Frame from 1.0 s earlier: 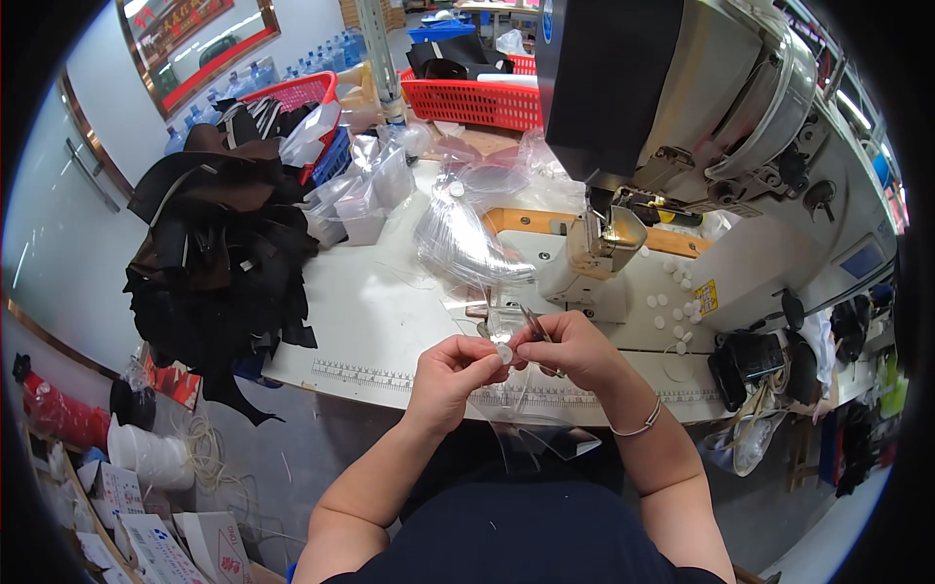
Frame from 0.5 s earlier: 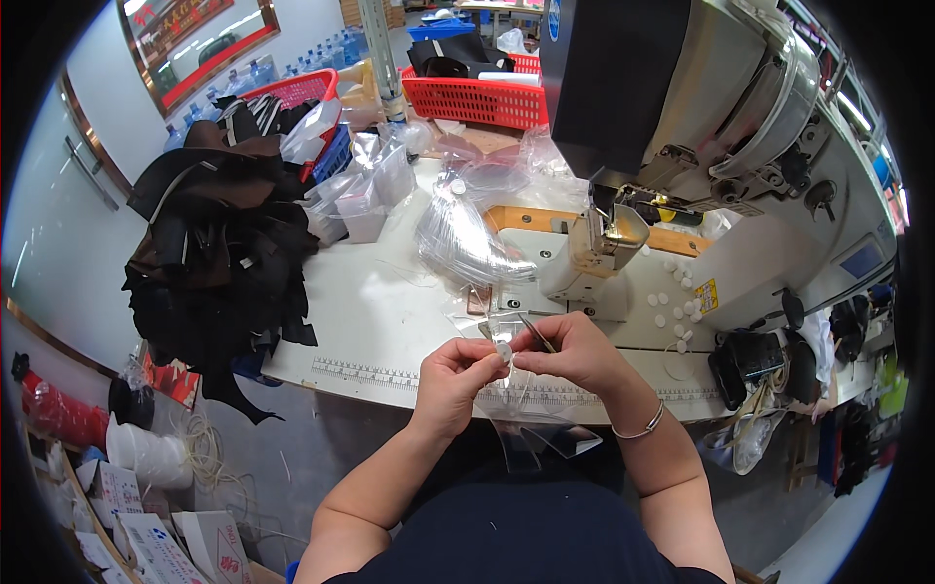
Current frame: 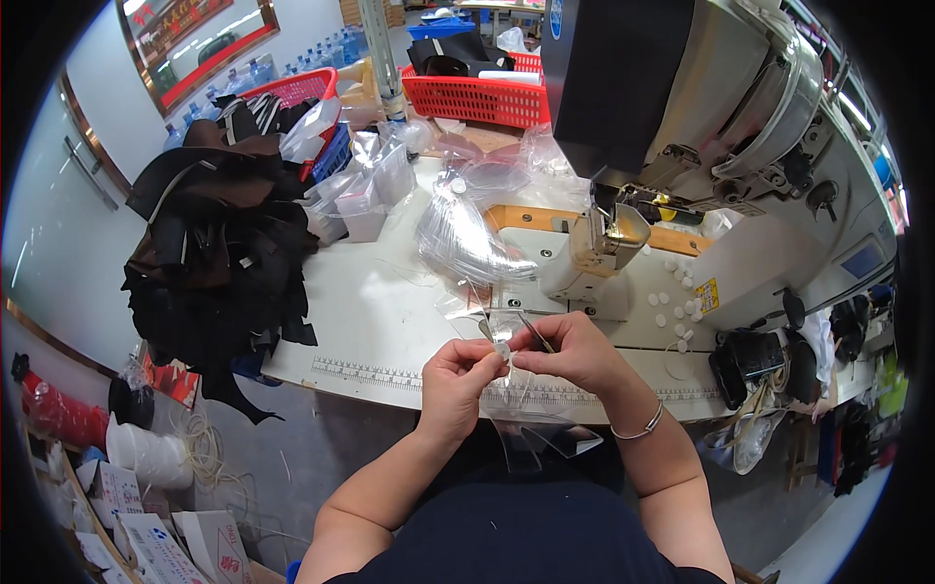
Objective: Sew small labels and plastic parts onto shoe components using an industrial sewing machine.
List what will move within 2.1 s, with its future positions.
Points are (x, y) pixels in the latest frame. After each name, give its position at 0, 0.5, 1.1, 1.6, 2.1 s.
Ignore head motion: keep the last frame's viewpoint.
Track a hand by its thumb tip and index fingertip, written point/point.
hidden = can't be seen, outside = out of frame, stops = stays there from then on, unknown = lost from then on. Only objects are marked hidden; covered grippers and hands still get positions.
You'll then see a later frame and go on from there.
small metal thread snips: (541, 337) (538, 338) (538, 340) (569, 329) (688, 356)
small round white sticker: (503, 349) (499, 353) (506, 356) (497, 360) (458, 336)
left hand: (495, 356)/(490, 351) (494, 355)/(474, 347) (497, 361)/(494, 349) (495, 354)/(495, 350) (453, 333)/(449, 335)
right hand: (518, 362)/(512, 350) (516, 366)/(511, 351) (517, 363)/(520, 362) (539, 345)/(547, 338) (677, 342)/(680, 340)

